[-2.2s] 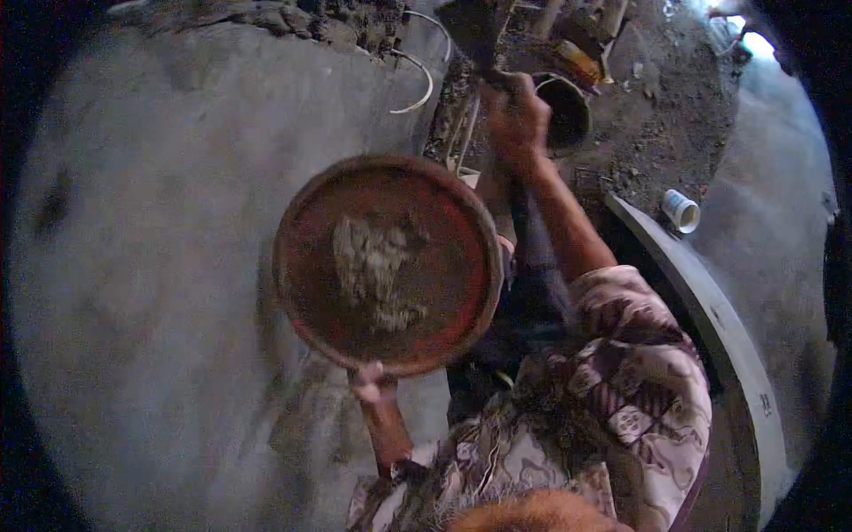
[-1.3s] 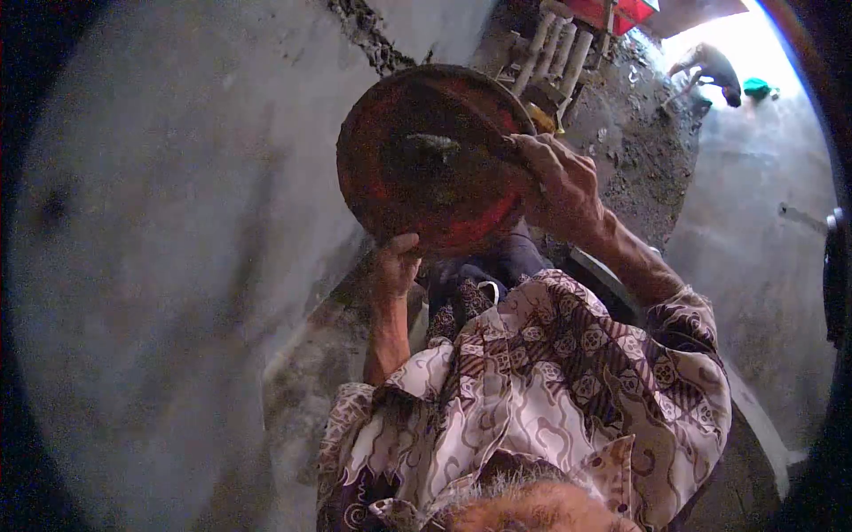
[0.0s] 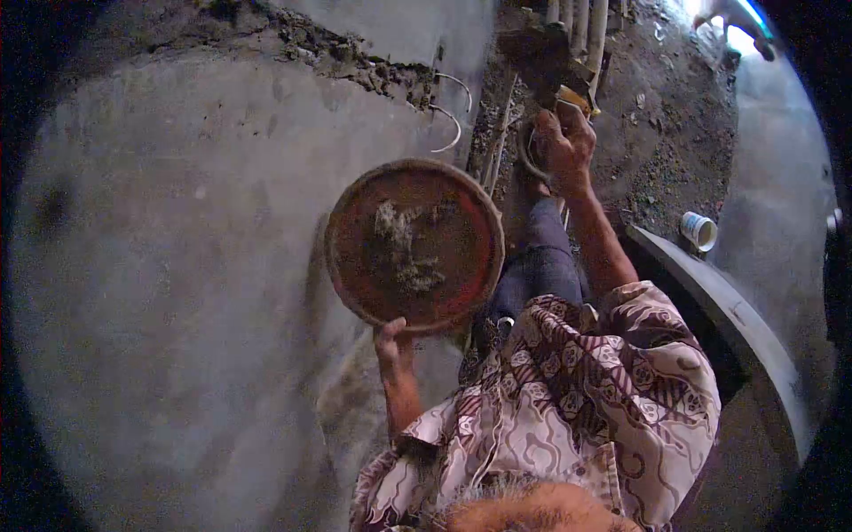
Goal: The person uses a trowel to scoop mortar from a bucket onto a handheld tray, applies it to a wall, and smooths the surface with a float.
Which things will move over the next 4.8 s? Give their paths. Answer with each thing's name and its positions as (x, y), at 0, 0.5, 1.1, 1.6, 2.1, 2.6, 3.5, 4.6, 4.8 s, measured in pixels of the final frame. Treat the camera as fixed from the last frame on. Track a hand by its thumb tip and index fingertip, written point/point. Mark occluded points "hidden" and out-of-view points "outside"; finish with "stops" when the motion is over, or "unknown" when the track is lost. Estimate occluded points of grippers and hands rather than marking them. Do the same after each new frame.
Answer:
round red mortar tray: (414, 246) (403, 307) (395, 300) (406, 248) (383, 229) (399, 242) (404, 213) (387, 270) (382, 273)
metal trowel: (543, 69) (387, 58) (325, 87) (283, 129) (432, 249) (394, 247) (425, 218) (332, 144) (343, 159)
left hand: (395, 322)/(390, 303) (394, 370)/(387, 361) (401, 363)/(393, 359) (402, 308)/(395, 295) (383, 288)/(373, 269) (397, 296)/(388, 273) (396, 277)/(388, 260) (387, 329)/(387, 325) (396, 335)/(393, 328)
right hand: (547, 110)/(551, 103) (383, 95)/(400, 87) (308, 120)/(315, 118) (307, 173)/(307, 156) (466, 261)/(473, 248) (435, 255)/(432, 238) (464, 232)/(476, 228) (380, 122)/(366, 112) (361, 132)/(348, 133)

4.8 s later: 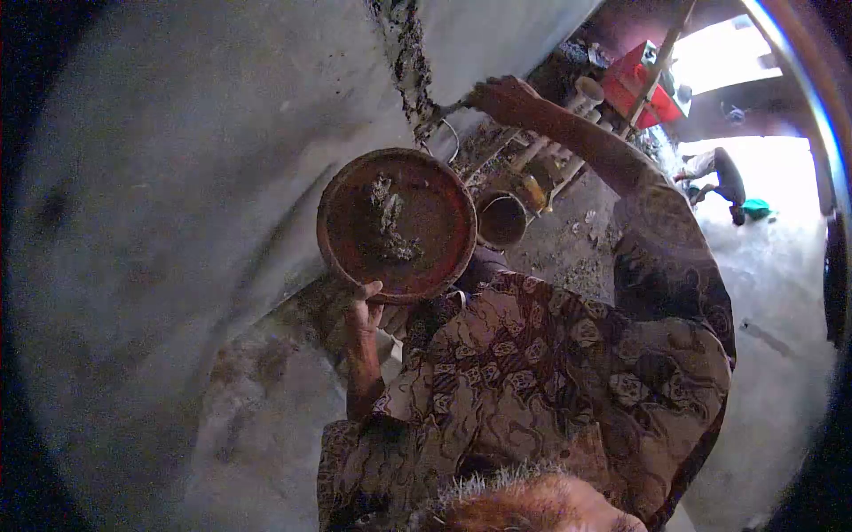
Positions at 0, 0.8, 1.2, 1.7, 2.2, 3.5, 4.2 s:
round red mortar tray: (397, 226) (408, 203) (431, 205) (417, 214) (434, 199) (429, 205) (461, 192)
metal trowel: (450, 108) (363, 48) (439, 137) (436, 100) (465, 71) (440, 186) (520, 176)
left hand: (378, 293)/(375, 286) (386, 255)/(379, 254) (409, 249)/(401, 248) (399, 259)/(395, 257) (406, 242)/(405, 238) (401, 243)/(400, 217) (422, 240)/(415, 214)
right hand: (482, 100)/(472, 93) (429, 36)/(424, 28) (496, 164)/(492, 154) (445, 113)/(458, 114) (493, 88)/(492, 99) (492, 217)/(491, 199) (550, 211)/(556, 203)

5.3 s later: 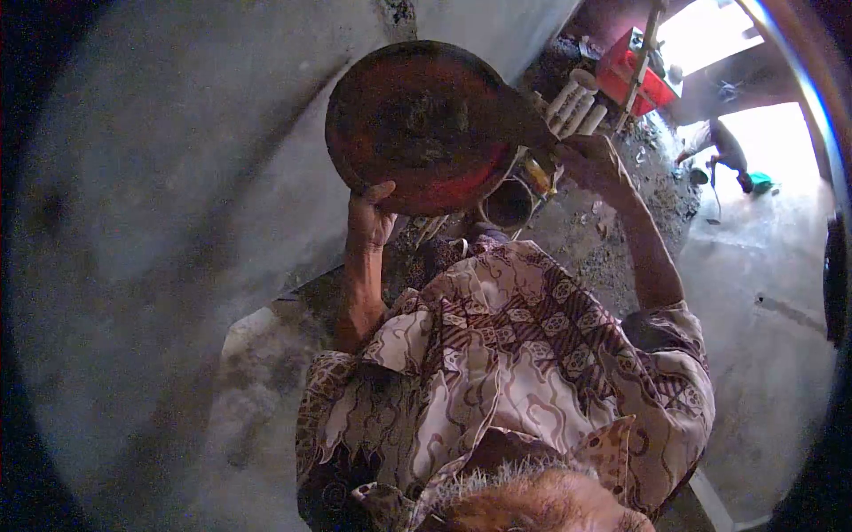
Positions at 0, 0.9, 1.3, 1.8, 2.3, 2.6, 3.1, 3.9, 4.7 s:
round red mortar tray: (421, 128) (458, 140) (444, 149) (436, 141) (420, 153) (420, 148) (458, 131) (405, 169) (421, 168)
metal trowel: (513, 120) outside hidden outside outside outside outside outside outside
left hand: (388, 185)/(378, 158) (411, 213)/(404, 206) (405, 210)/(403, 215) (402, 210)/(401, 215) (401, 245)/(394, 232) (392, 237)/(393, 227) (431, 194)/(418, 188) (381, 247)/(372, 246) (400, 248)/(395, 264)
right hand: (557, 144)/(561, 155) (609, 25)/(607, 24) unknown

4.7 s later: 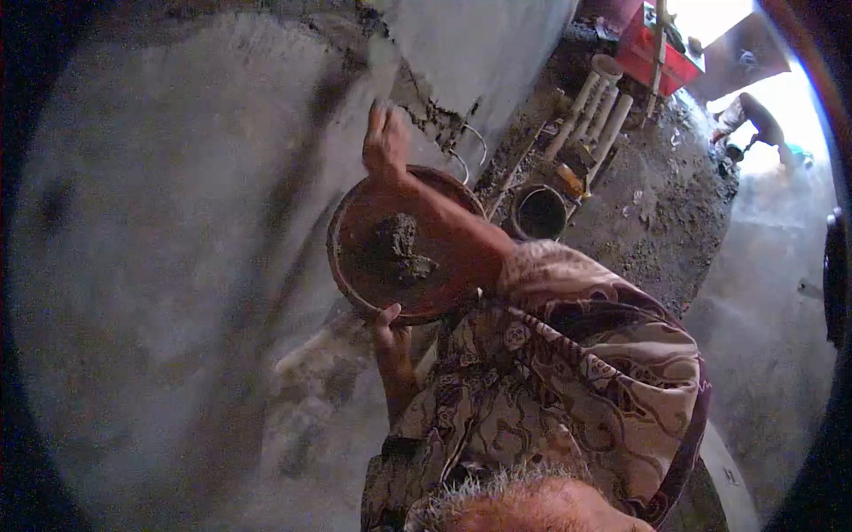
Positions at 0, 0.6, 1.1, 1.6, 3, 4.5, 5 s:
round red mortar tray: (407, 246) (402, 243) (413, 214) (411, 202) (408, 197) (399, 222) (395, 224)
metal trowel: (383, 69) (347, 51) (384, 25) (397, 155) (473, 177) (398, 106) (320, 114)
left hand: (394, 307)/(391, 319) (385, 304)/(382, 308) (399, 285)/(394, 279) (389, 250)/(389, 240) (390, 241)/(387, 223) (367, 277)/(376, 269) (382, 273)/(379, 268)
right hand: (364, 109)/(372, 120) (325, 94)/(340, 98) (396, 61)/(396, 57) (446, 160)/(440, 144) (502, 197)/(510, 198) (441, 104)/(438, 93) (342, 77)/(329, 77)

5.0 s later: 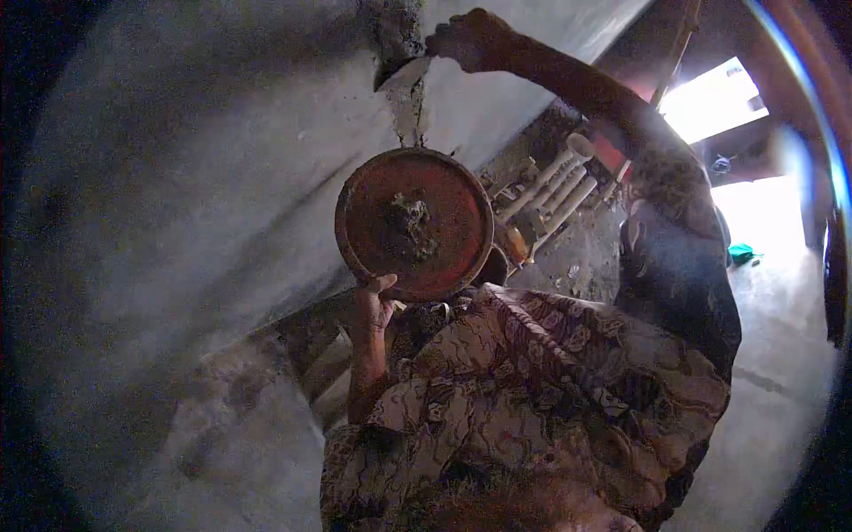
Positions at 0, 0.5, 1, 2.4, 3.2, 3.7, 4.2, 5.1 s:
round red mortar tray: (414, 225) (420, 223) (428, 222) (464, 210) (469, 219) (459, 221) (442, 225) (438, 220)
metal trowel: (406, 74) hidden hidden (517, 165) (495, 190) (490, 189) (470, 219) (504, 228)

